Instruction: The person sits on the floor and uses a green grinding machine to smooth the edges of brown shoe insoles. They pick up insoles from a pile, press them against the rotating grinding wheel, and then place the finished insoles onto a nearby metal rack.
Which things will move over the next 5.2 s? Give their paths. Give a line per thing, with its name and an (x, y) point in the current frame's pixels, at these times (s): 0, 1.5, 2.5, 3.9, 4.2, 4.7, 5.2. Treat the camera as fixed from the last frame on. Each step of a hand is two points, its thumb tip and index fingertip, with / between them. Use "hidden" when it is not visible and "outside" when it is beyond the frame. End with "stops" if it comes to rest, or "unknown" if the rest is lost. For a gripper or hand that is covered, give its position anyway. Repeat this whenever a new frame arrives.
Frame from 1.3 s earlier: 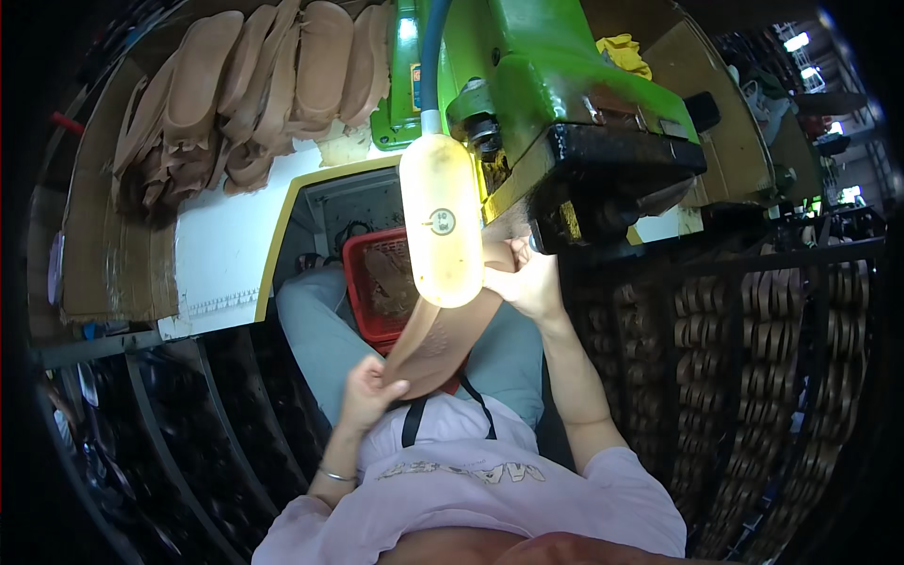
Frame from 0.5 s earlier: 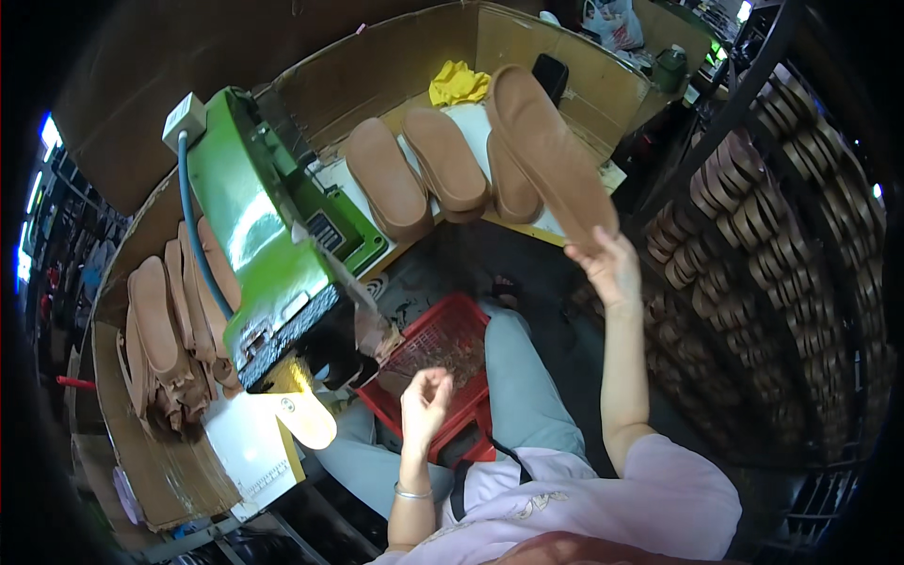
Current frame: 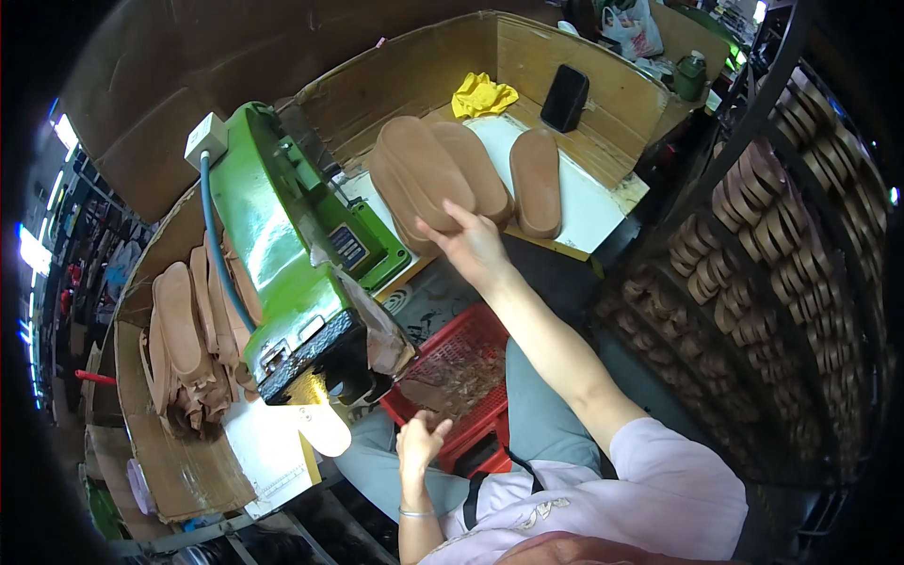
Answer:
brown shoe insole: (425, 172) (400, 158) hidden hidden hidden hidden hidden
brown shoe insole: hidden (232, 321) (485, 423) (415, 410) (389, 442) (433, 434) (423, 411)
left hand: (447, 423)/(429, 415) (236, 354)/(236, 355) (478, 393)/(467, 377) (375, 442)/(358, 419) (363, 477)/(345, 457) (445, 405)/(427, 380) (425, 420)/(395, 409)
right hand: (450, 204)/(442, 196) (407, 198)/(423, 173) (527, 472)/(514, 443) (499, 304)/(494, 285) (459, 358)/(454, 319) (440, 369)/(442, 351) (490, 337)/(487, 327)

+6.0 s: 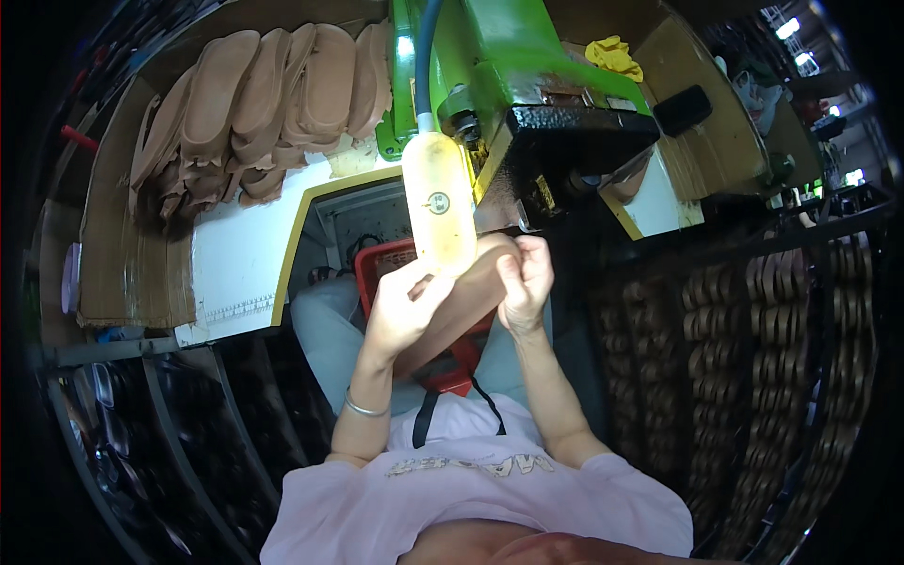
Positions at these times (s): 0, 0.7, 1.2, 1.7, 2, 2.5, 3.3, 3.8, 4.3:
brown shoe insole: (458, 307) (470, 336) (470, 338) (482, 289) (459, 288) (420, 316) (513, 323) (519, 277) (536, 294)
left hand: (452, 282)/(452, 264) (480, 312)/(474, 304) (485, 296)/(489, 293) (437, 311)/(412, 281) (409, 285)/(390, 256) (378, 355)/(370, 328) (470, 282)/(462, 256) (444, 293)/(428, 270) (479, 294)/(468, 274)
right hand: (501, 258)/(512, 241) (528, 283)/(533, 264) (533, 273)/(533, 260) (577, 248)/(568, 240) (569, 242)/(564, 241) (479, 266)/(493, 257) (549, 391)/(551, 368) (613, 251)/(618, 235) (591, 309)/(589, 288)

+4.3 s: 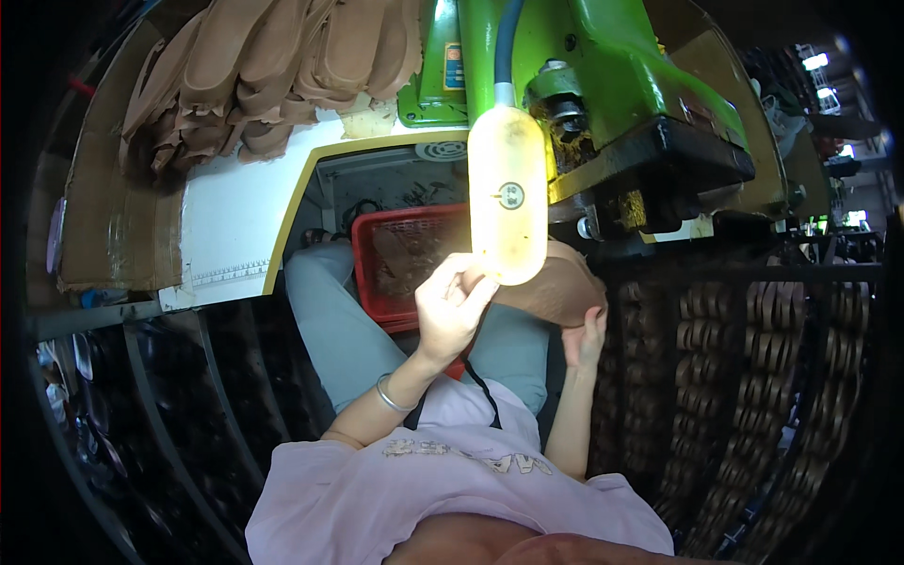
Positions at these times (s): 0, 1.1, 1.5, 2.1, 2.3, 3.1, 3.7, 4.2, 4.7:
brown shoe insole: (548, 287) (553, 308) (553, 314) (548, 301) (536, 292) (502, 289) (560, 271) (519, 279) (434, 292)
left hand: (496, 282)/(488, 260) (504, 278)/(508, 265) (500, 291)/(496, 299) (511, 329)/(513, 270) (520, 272)/(514, 261) (451, 258)/(438, 230) (489, 247)/(483, 238) (419, 270)/(413, 253) (325, 306)/(320, 301)
right hand: (597, 308)/(596, 285) (590, 347)/(590, 329) (596, 347)/(596, 328) (600, 338)/(601, 317) (551, 339)/(552, 318) (537, 335)/(542, 318) (644, 290)/(649, 274) (622, 228)/(621, 214) (516, 260)/(528, 222)

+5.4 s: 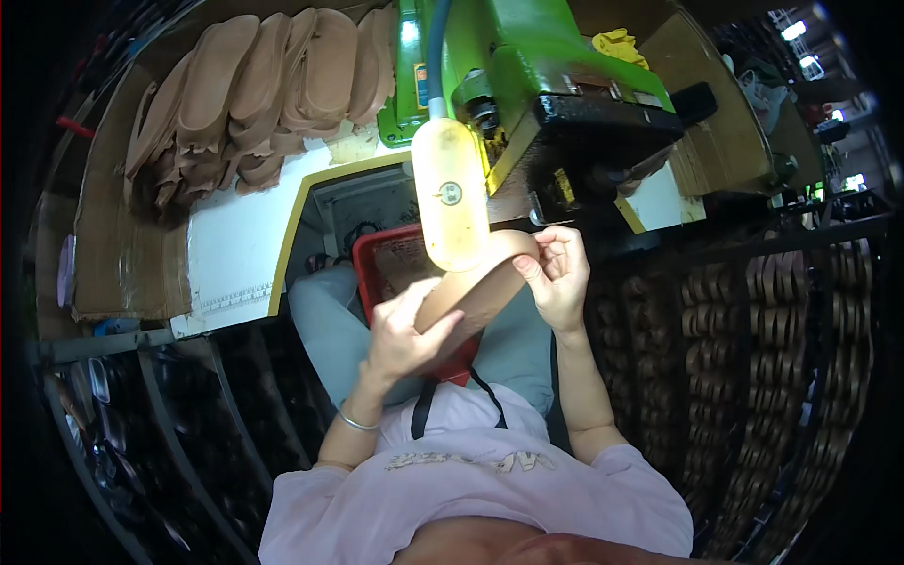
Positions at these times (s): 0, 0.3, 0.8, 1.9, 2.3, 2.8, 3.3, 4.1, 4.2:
brown shoe insole: (472, 297) (450, 300) (446, 321) (429, 287) (468, 275) (433, 287) (491, 278) (474, 280) (484, 282)
left hand: (457, 316)/(440, 283) (435, 305)/(423, 259) (412, 311)/(414, 308) (372, 281)/(360, 260) (428, 275)/(413, 260) (380, 264)/(371, 248) (457, 251)/(441, 237) (437, 283)/(432, 271) (449, 279)/(449, 274)
right hand: (511, 261)/(534, 238) (511, 256)/(528, 238) (490, 268)/(514, 242) (518, 262)/(529, 244) (565, 249)/(570, 230) (530, 256)/(538, 243) (577, 237)/(582, 231) (524, 281)/(538, 258) (534, 281)/(548, 258)

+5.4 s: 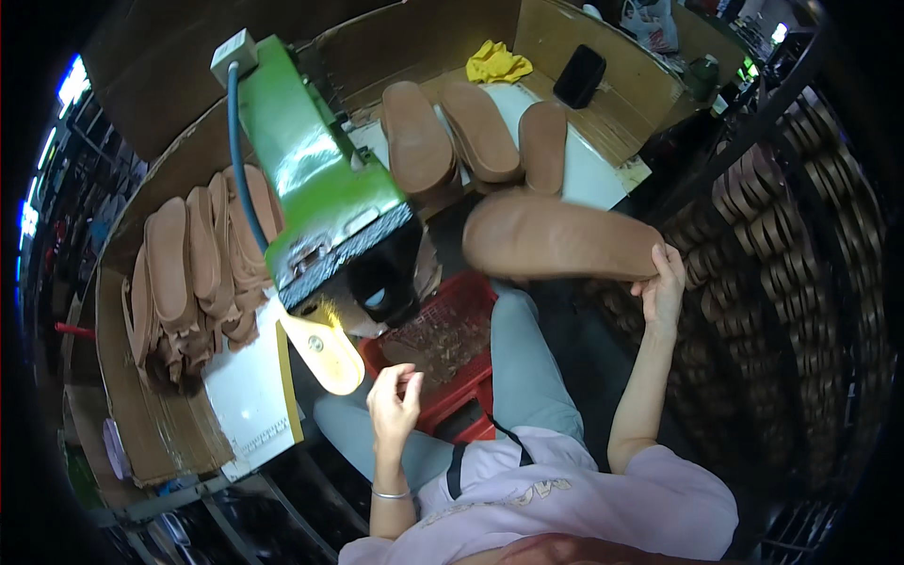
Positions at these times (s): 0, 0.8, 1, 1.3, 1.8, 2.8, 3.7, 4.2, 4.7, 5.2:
brown shoe insole: (562, 240) (521, 143) (492, 123) (459, 129) hidden hidden hidden hidden hidden hidden
brown shoe insole: (246, 233) (232, 239) (228, 241) (223, 243) (248, 473) (480, 389) (505, 331) (462, 329) (380, 389) (431, 384)
left hand: (413, 373)/(405, 366) (253, 262)/(237, 262) (257, 264)/(236, 262) (257, 266)/(230, 267) (300, 467)/(248, 483) (467, 354)/(464, 336) (441, 348)/(431, 326) (414, 364)/(398, 344) (344, 421)/(329, 397) (446, 363)/(428, 334)
right hand: (644, 247)/(643, 234) (523, 59)/(522, 60) (474, 51)/(482, 54) (493, 114)/(504, 96) (451, 367)/(439, 335) (524, 440)/(515, 420) (601, 309)/(606, 285) (541, 227)/(539, 204) (470, 300)/(463, 268) (436, 320)/(437, 295)

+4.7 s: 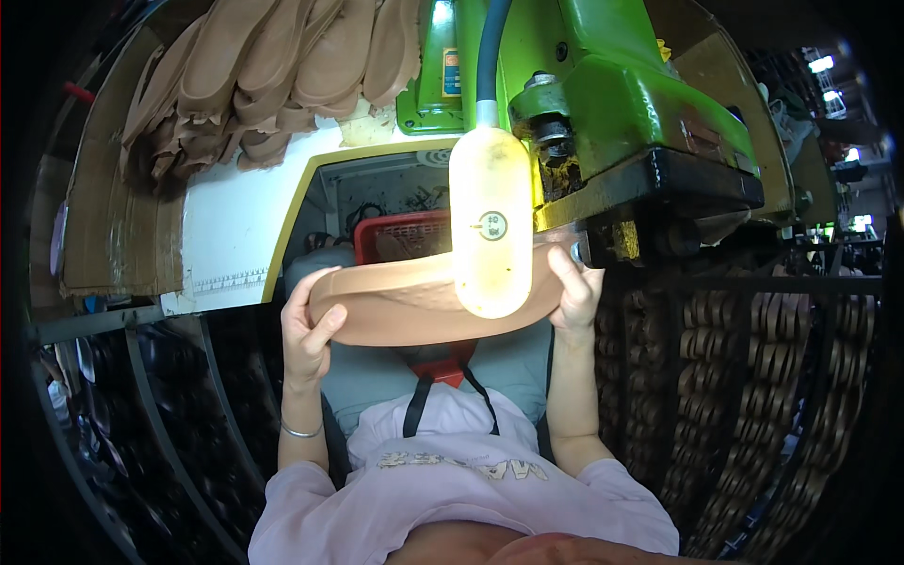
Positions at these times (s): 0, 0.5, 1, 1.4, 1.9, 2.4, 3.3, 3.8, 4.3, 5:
brown shoe insole: (435, 301) (487, 321) (484, 318) (513, 322) (543, 287) (446, 300) (575, 318) (705, 219) (691, 208) (697, 213)
brown shoe insole: (336, 49) (336, 49) (336, 49) (336, 49) (336, 49) (336, 49) (336, 49) hidden hidden (304, 151)
left hand: (344, 310)/(336, 272) (493, 300)/(487, 260) (493, 272)/(489, 255) (478, 276)/(474, 249) (460, 282)/(456, 253) (343, 292)/(344, 265) (464, 325)/(461, 303) (300, 156)/(277, 155) (313, 132)/(292, 141) (262, 213)/(259, 212)
right hand: (553, 253)/(563, 218) (511, 253)/(523, 228) (443, 387)/(440, 363) (524, 389)/(527, 363) (630, 274)/(634, 255) (553, 265)/(564, 232) (632, 279)/(640, 260) (694, 265)/(695, 256) (653, 216)/(645, 210) (616, 224)/(632, 212)

